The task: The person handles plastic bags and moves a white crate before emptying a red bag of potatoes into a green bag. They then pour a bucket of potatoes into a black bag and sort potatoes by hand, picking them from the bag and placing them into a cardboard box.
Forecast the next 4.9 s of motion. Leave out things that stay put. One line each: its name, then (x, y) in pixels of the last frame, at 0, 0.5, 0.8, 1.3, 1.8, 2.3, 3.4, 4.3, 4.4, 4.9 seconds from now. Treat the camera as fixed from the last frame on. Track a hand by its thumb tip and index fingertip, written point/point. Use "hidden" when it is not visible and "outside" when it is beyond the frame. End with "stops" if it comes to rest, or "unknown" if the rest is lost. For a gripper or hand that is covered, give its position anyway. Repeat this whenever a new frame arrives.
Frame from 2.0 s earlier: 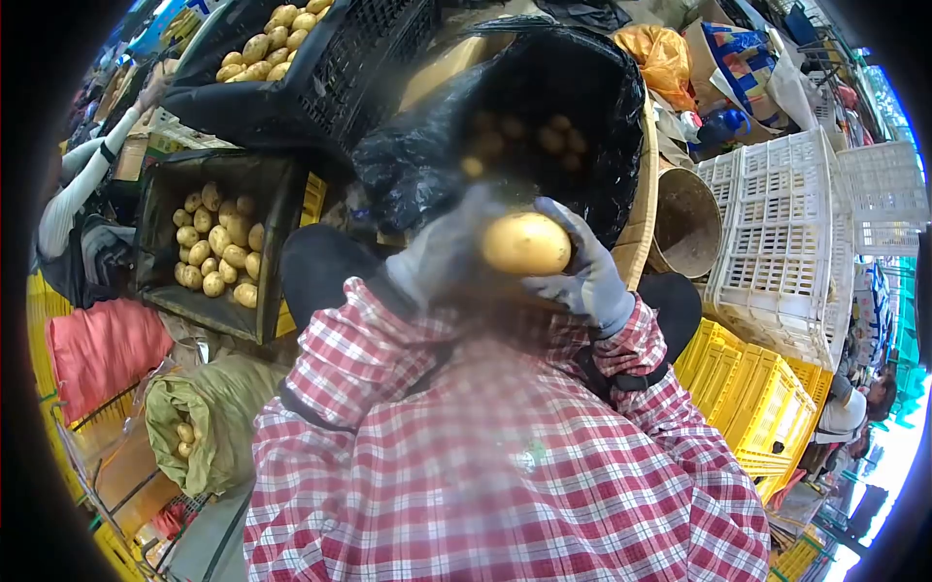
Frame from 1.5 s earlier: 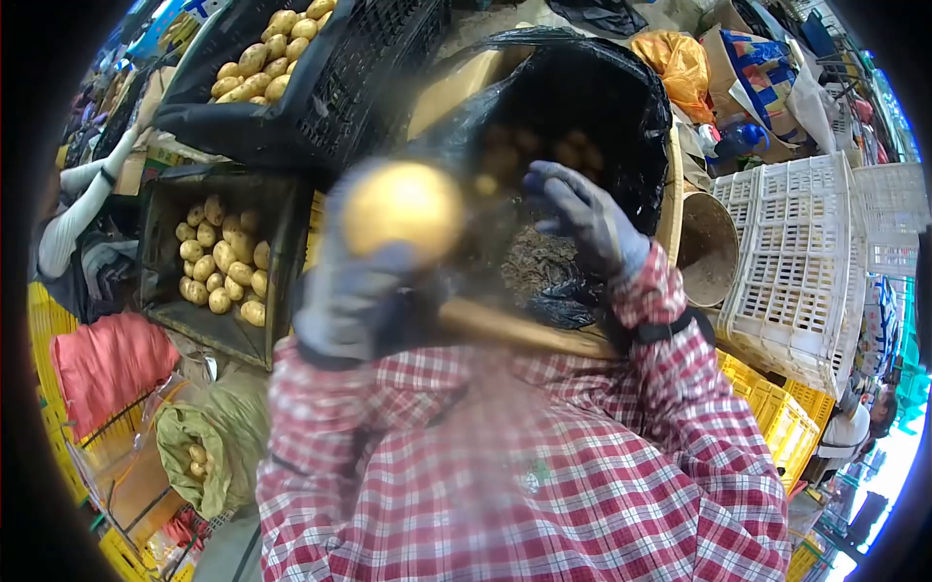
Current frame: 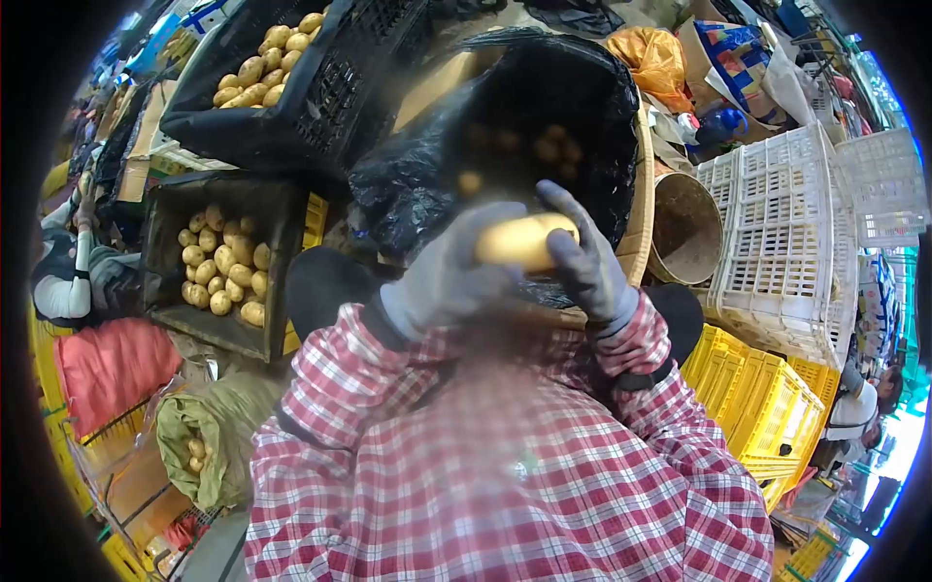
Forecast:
long yellow potato: (526, 242) (494, 241) (470, 209) (442, 206) (238, 271) hidden hidden hidden hidden hidden
small round yellow potato: (469, 182) (469, 182) (469, 182) (469, 182) (481, 170) (503, 147) (246, 375) hidden hidden hidden
left hand: (513, 267)/(519, 216) (501, 269)/(479, 206) (481, 240)/(457, 177) (427, 197)/(417, 173) (225, 261)/(221, 266) (287, 171)/(294, 158) (228, 346)/(256, 308) (303, 199)/(330, 165) (365, 195)/(389, 171) (391, 194)/(402, 173)
right hand: (539, 255)/(540, 199) (525, 225)/(513, 204) (493, 200)/(487, 182) (486, 168)/(458, 198) (462, 195)/(471, 175) (532, 146)/(496, 135) (511, 280)/(496, 281) (488, 253)/(485, 241) (481, 218)/(486, 213) (470, 167)/(482, 166)

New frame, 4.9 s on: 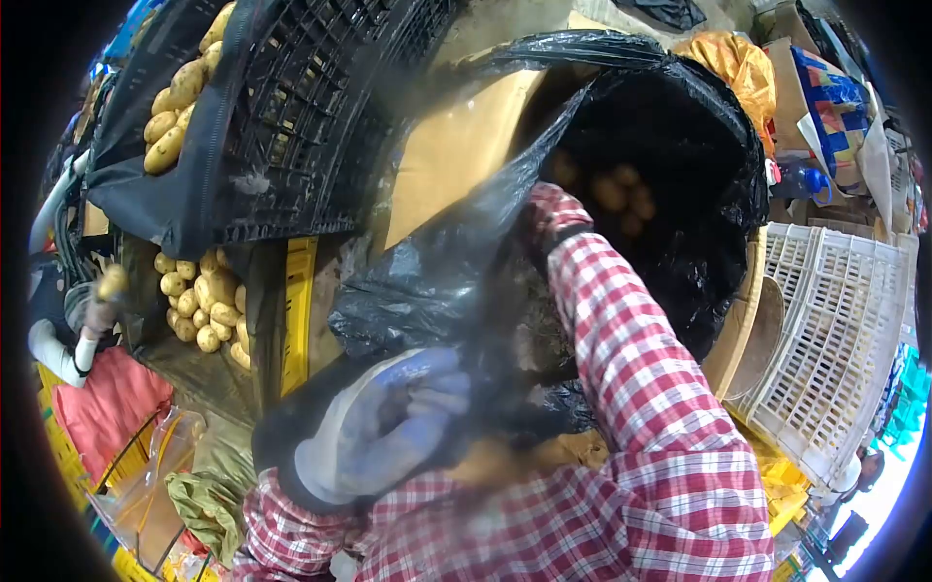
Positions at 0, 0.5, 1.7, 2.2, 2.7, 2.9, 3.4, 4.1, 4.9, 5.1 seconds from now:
oval yellow potato: hidden (629, 406) (277, 481) hidden hidden hidden hidden hidden hidden hidden
oval yellow potato: hidden hidden hidden hidden hidden (503, 276) (561, 494) (531, 534) (467, 518) hidden
left hand: (433, 428)/(443, 358) (487, 467)/(506, 392) (290, 525)/(255, 444) (281, 395)/(328, 345) (357, 401)/(381, 328) (355, 454)/(386, 351) (449, 466)/(504, 423) (502, 580)/(538, 506) (436, 547)/(450, 458) (198, 499)/(201, 356)
right hand: (515, 190)/(531, 186) (692, 417)/(622, 351) (578, 433)/(577, 383) (524, 189)/(537, 175) (507, 227)/(511, 222) (521, 258)/(489, 262) (561, 538)/(560, 440) (573, 522)/(565, 494) (563, 468)/(564, 407) (586, 288)/(599, 251)

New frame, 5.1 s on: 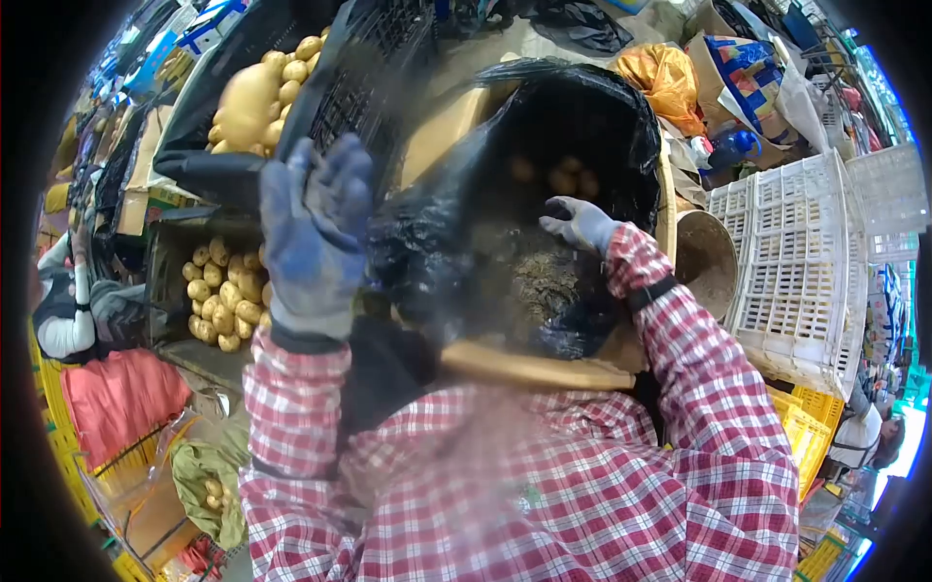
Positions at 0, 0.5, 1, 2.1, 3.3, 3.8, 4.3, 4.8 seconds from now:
round speckled yellow potato: (521, 170) (524, 182) (530, 207) (550, 340) hidden hidden hidden hidden
small round yellow potato: hidden hidden hidden hidden hidden hidden (536, 195) (525, 327)
small oval yellow potato: hidden hidden hidden hidden hidden hidden (549, 220) (568, 346)
left hand: (313, 178)/(333, 147) (459, 281)/(480, 245) (497, 252)/(497, 223) (559, 387)/(543, 324) (501, 317)/(511, 283) (501, 319)/(512, 291) (501, 310)/(508, 280) (536, 366)/(516, 292)
right hand: (539, 224)/(548, 206) (510, 180)/(523, 175) (561, 201)/(523, 188) (592, 342)/(562, 292) (550, 163)/(561, 160) (572, 211)/(581, 215) (547, 195)/(544, 186) (549, 351)/(542, 290)

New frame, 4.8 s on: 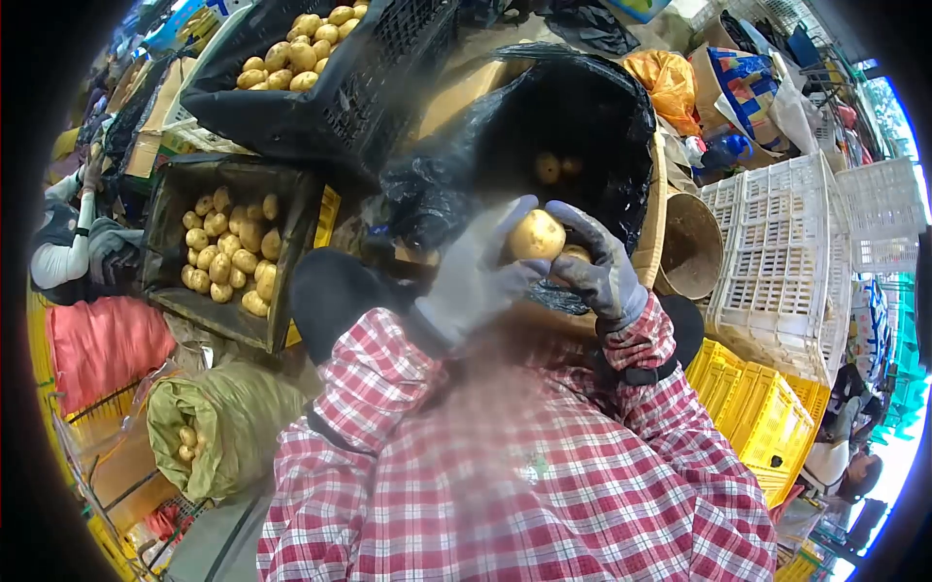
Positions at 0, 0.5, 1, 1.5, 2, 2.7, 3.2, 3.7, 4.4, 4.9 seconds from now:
small round yellow potato: (534, 237) (532, 273) (499, 238) (351, 49) hidden hidden hidden hidden hidden hidden
small oval yellow potato: (571, 262) (560, 309) (579, 265) (417, 42) hidden hidden hidden hidden hidden hidden
large yellow potato with dark marks: (546, 167) (546, 167) (546, 167) (546, 167) (546, 167) (533, 139) (568, 246) (573, 264) (254, 187) hidden
left hand: (545, 265)/(528, 205) (533, 256)/(547, 256) (470, 216)/(516, 229) (361, 91)/(374, 74) (492, 220)/(498, 193) (489, 182)/(491, 173) (487, 188)/(508, 205) (561, 290)/(560, 222) (256, 186)/(247, 176) (256, 288)/(232, 282)
right hand: (555, 263)/(549, 213) (550, 289)/(540, 248) (629, 227)/(571, 224) (440, 52)/(434, 22) (569, 154)/(574, 148) (526, 161)/(537, 125) (554, 288)/(572, 205) (596, 262)/(580, 223) (534, 202)/(538, 181) (556, 164)/(559, 152)

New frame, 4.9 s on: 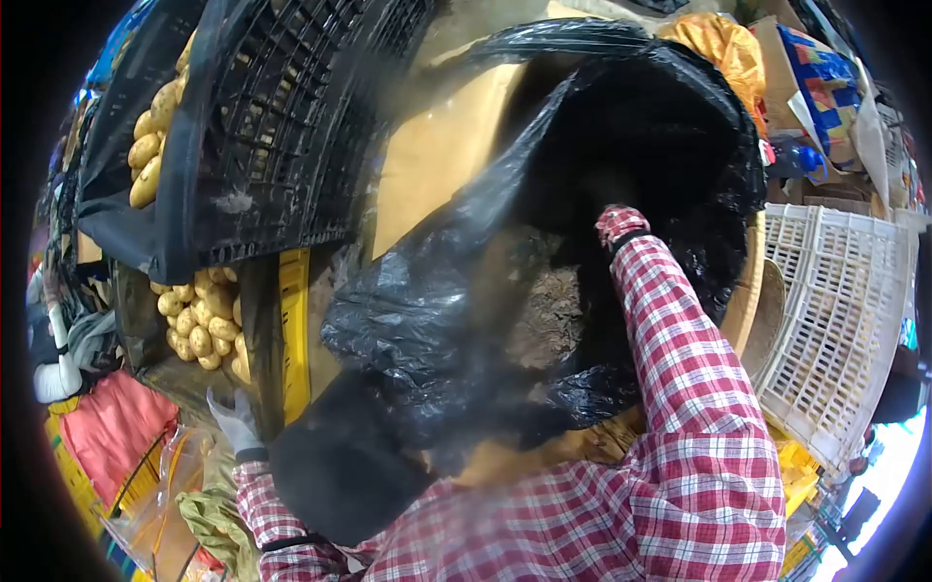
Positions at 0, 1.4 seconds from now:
left hand: (236, 389)/(212, 383) (591, 566)/(603, 498)
right hand: (588, 181)/(593, 160) (606, 544)/(646, 488)

